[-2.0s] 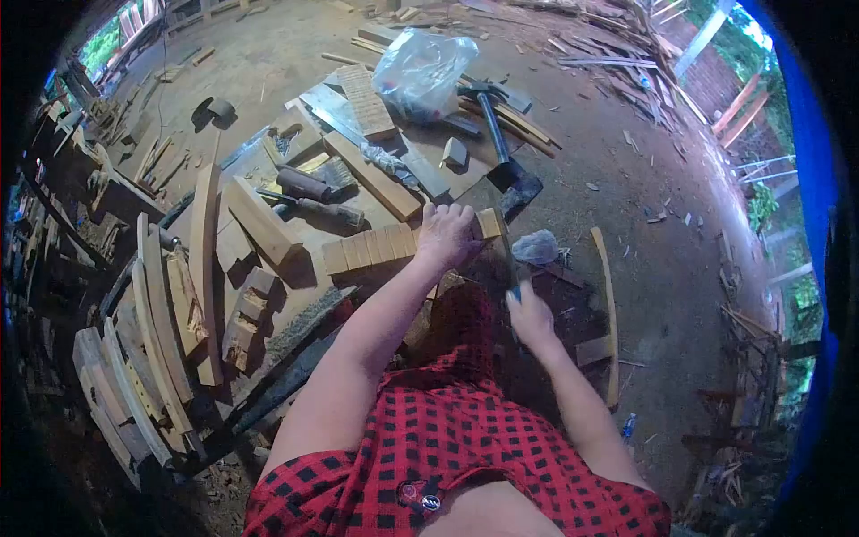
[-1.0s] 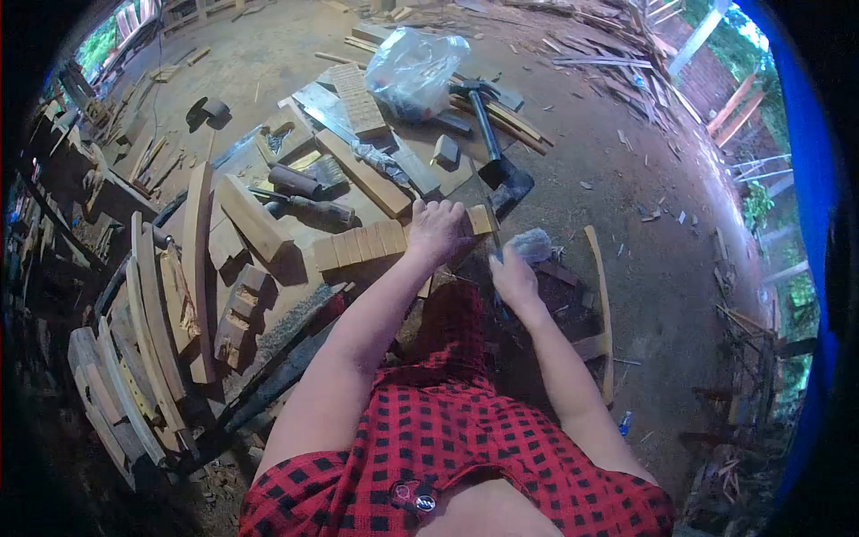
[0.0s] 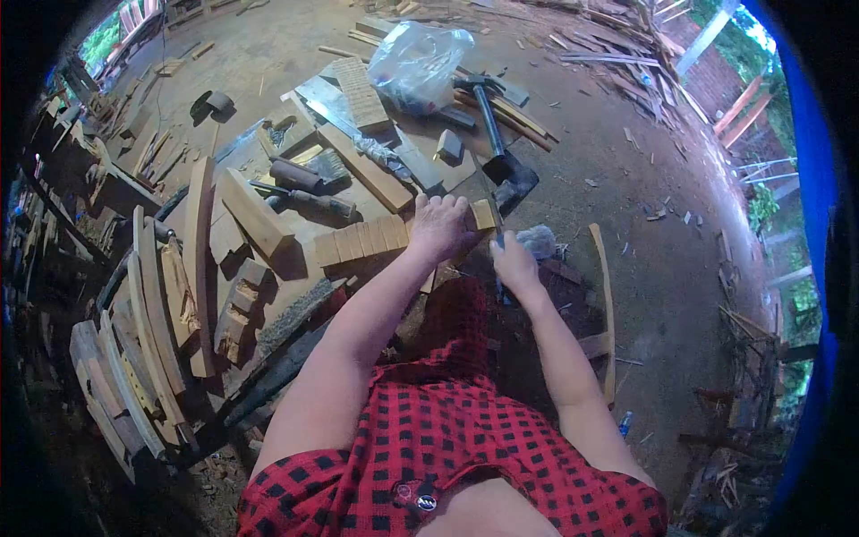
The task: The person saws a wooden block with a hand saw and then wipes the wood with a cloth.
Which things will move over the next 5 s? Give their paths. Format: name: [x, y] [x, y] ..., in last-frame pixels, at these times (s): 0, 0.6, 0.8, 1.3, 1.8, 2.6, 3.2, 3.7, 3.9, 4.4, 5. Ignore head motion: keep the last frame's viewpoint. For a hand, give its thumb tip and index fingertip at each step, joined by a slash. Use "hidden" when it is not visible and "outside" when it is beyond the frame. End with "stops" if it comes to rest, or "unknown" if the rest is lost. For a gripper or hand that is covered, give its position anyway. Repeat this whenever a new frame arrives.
hand saw with blue handle: [495, 217] [508, 258] [491, 253] [493, 259] [487, 239] [497, 264] [490, 247] [498, 267] [486, 228] [487, 229] [487, 237]
right hand: [492, 246]/[505, 246] [507, 295]/[518, 293] [489, 283]/[501, 283] [491, 291]/[504, 290] [487, 270]/[499, 269] [496, 296]/[508, 295] [491, 277]/[503, 276] [499, 299]/[511, 298] [484, 254]/[495, 256] [483, 257]/[496, 256] [487, 267]/[501, 267]

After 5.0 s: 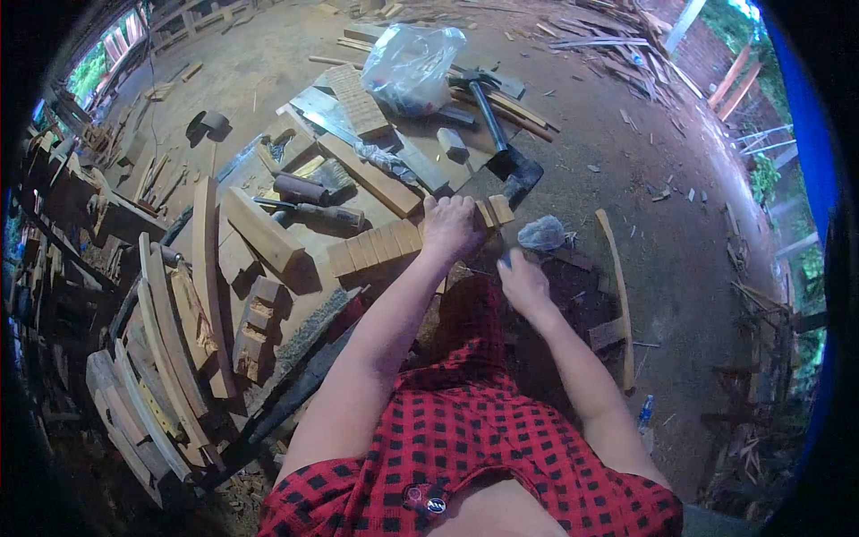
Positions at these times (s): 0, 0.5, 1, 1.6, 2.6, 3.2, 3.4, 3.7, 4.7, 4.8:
hand saw with blue handle: [498, 234] [497, 228] [497, 226] [497, 229] [496, 226] [494, 219] [509, 266] [497, 228] [510, 257] [498, 229]
right hand: [501, 264]/[514, 263] [499, 256]/[510, 254] [498, 256]/[510, 255] [501, 261]/[511, 259] [498, 256]/[510, 255] [497, 252]/[507, 250] [511, 296]/[523, 294] [499, 261]/[511, 258] [512, 292]/[523, 289] [500, 263]/[512, 261]

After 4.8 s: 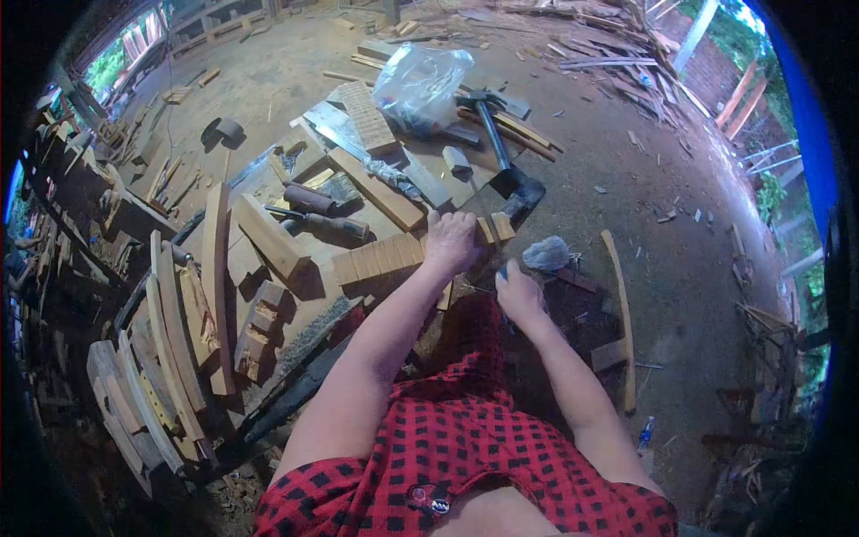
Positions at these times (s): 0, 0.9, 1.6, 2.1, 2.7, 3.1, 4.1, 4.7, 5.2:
hand saw with blue handle: [498, 246] [516, 293] [504, 265] [512, 281] [502, 256] [518, 300] [509, 285] [515, 302] [510, 287]
right hand: [498, 278]/[510, 277] [515, 325]/[527, 323] [505, 295]/[517, 292] [512, 313]/[525, 309] [504, 290]/[515, 287] [518, 333]/[530, 329] [510, 317]/[522, 314] [514, 333]/[526, 330] [510, 322]/[521, 319]

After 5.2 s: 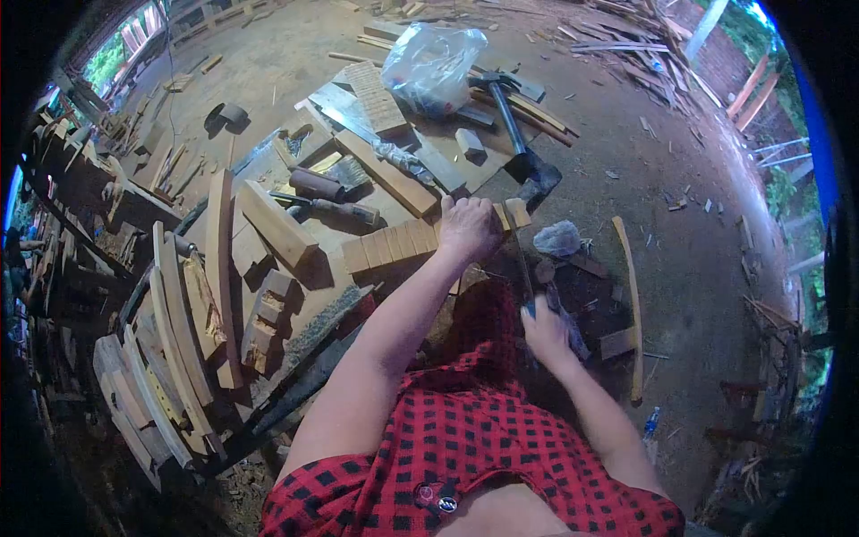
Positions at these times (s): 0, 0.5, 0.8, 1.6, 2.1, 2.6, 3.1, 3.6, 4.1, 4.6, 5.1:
hand saw with blue handle: [525, 277] [524, 265] [520, 250] [520, 255] [516, 235] [514, 230] [515, 233] [516, 239] [520, 252] [526, 272] [531, 288]
right hand: [525, 313]/[536, 309] [523, 298]/[535, 295] [519, 286]/[532, 283] [520, 291]/[531, 288] [515, 266]/[526, 262] [512, 261]/[523, 259] [513, 267]/[524, 265] [516, 272]/[527, 267] [521, 286]/[532, 283] [526, 307]/[537, 303] [529, 324]/[541, 322]

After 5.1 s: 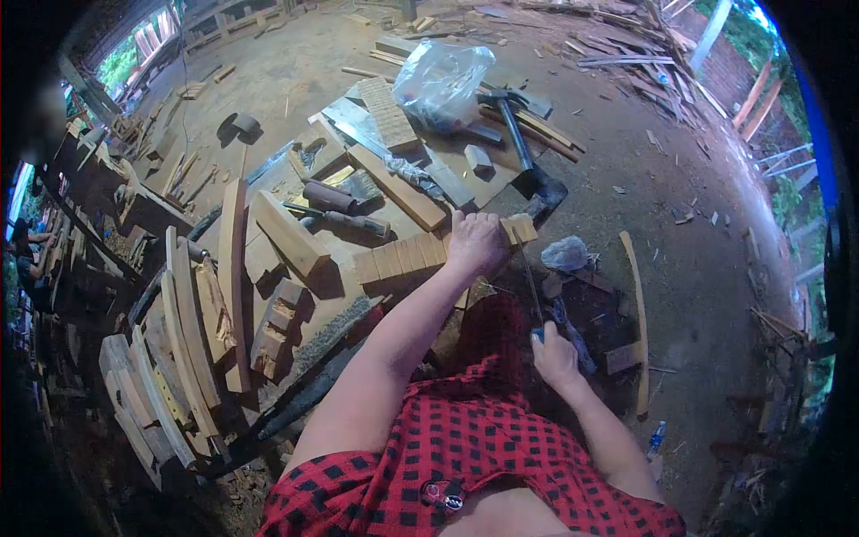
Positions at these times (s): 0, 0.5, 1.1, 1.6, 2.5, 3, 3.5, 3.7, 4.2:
hand saw with blue handle: [537, 301] [538, 306] [538, 297] [535, 301] [522, 245] [520, 243] [521, 248] [525, 261] [522, 250]
right hand: [534, 337]/[546, 335] [536, 337]/[547, 334] [534, 327]/[546, 323] [533, 330]/[544, 325] [520, 277]/[531, 274] [519, 275]/[531, 273] [521, 279]/[532, 276] [526, 293]/[537, 290] [522, 281]/[535, 277]

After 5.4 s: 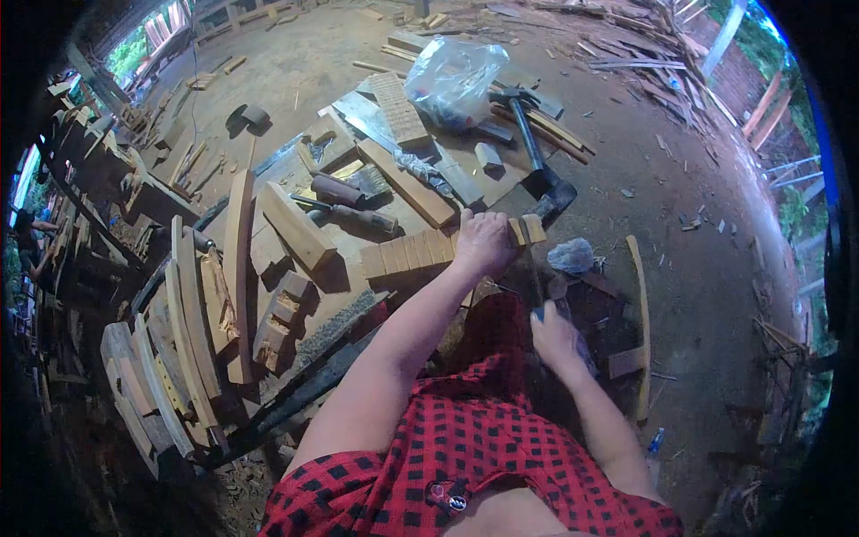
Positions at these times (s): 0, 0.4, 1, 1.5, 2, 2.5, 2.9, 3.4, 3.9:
hand saw with blue handle: [537, 282] [531, 254] [531, 252] [529, 245] [528, 246] [533, 266] [541, 302] [541, 303] [538, 289]
right hand: [534, 316]/[545, 313] [529, 291]/[541, 289] [528, 284]/[540, 281] [525, 276]/[537, 272] [526, 281]/[539, 277] [530, 302]/[543, 296] [539, 339]/[552, 334] [538, 336]/[552, 331] [535, 327]/[547, 322]

